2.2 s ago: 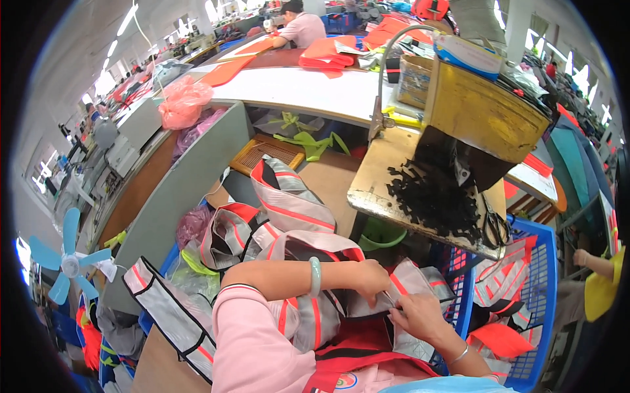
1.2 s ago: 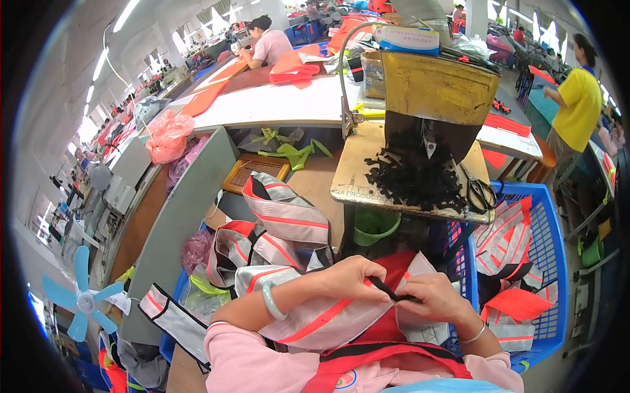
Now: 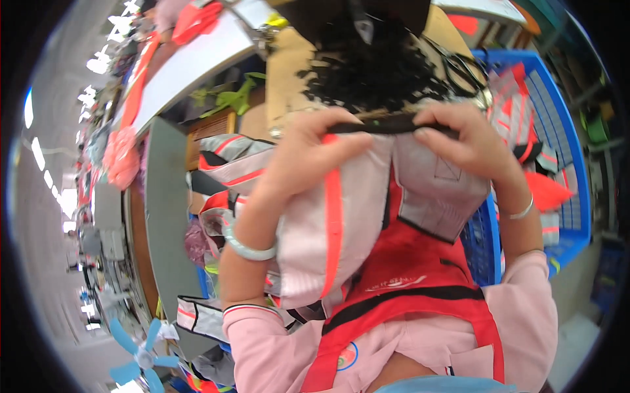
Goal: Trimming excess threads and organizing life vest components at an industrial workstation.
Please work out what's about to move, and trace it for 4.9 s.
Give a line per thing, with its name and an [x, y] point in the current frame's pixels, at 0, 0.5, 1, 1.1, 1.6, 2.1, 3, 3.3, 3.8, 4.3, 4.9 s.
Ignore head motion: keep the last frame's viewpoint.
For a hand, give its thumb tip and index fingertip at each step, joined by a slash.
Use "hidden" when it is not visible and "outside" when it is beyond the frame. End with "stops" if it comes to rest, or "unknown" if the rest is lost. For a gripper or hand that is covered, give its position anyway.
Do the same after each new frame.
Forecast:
gray vest panel with orange stripe and stitched squares: [438, 182] [437, 159] [431, 144] [432, 141] [429, 133] [426, 130] [524, 220] [522, 181] [514, 128] stops
gray vest panel with orange zipper: [330, 221] [342, 169] [339, 146] [339, 143] [337, 134] [344, 143] [336, 162] [360, 211] [352, 225] [398, 244] [441, 242]
gray vest panel with orange stripe and black patch: hidden hidden hidden hidden hidden hidden hidden hidden hidden [312, 237] [384, 227]
left hand: [366, 142]/[362, 135] [360, 96]/[356, 97] [355, 71]/[355, 75] [355, 69]/[355, 73] [352, 61]/[351, 62] [354, 65]/[353, 65] [336, 100]/[336, 94] [377, 185]/[366, 174] [418, 183]/[397, 173] [391, 228]/[396, 212] [396, 188]/[403, 174]
right hand: [424, 137]/[423, 130] [409, 93]/[412, 87] [397, 72]/[398, 70] [397, 70]/[399, 68] [395, 59]/[397, 57] [400, 65]/[400, 62] [576, 168]/[571, 156] unknown

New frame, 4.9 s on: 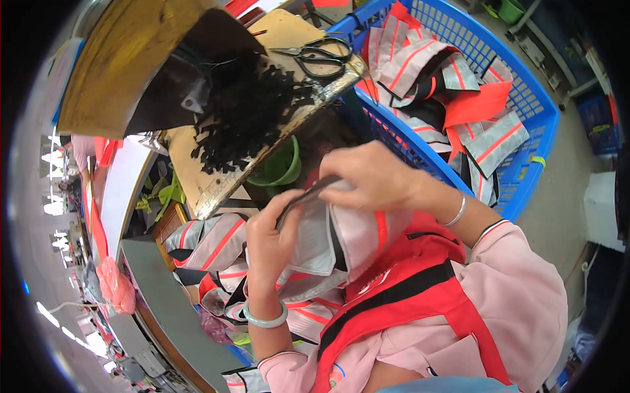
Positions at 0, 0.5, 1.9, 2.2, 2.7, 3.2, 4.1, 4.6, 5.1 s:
gray vest panel with orange zipper: [372, 234] [344, 242] [294, 172] [291, 163] [301, 224] [379, 235] [314, 169] [357, 225] [360, 212]
gray vest panel with orange stripe and black patch: [310, 251] [300, 261] [232, 222] [228, 218] [252, 246] [272, 285] [238, 209] [300, 261] [293, 255]
left hand: [300, 211]/[299, 195] [279, 214]/[276, 206] [214, 129]/[215, 123] [208, 124]/[206, 119] [269, 162]/[266, 159] [319, 233]/[310, 230] [224, 155]/[224, 158] [314, 210]/[299, 203] [289, 202]/[279, 188]
right hand: [328, 198]/[329, 181] [311, 206]/[306, 190] [234, 110]/[240, 108] [227, 104]/[232, 102] [312, 225]/[293, 207] [333, 227]/[328, 216] [253, 124]/[256, 115] [318, 202]/[312, 193] [309, 174]/[307, 162]

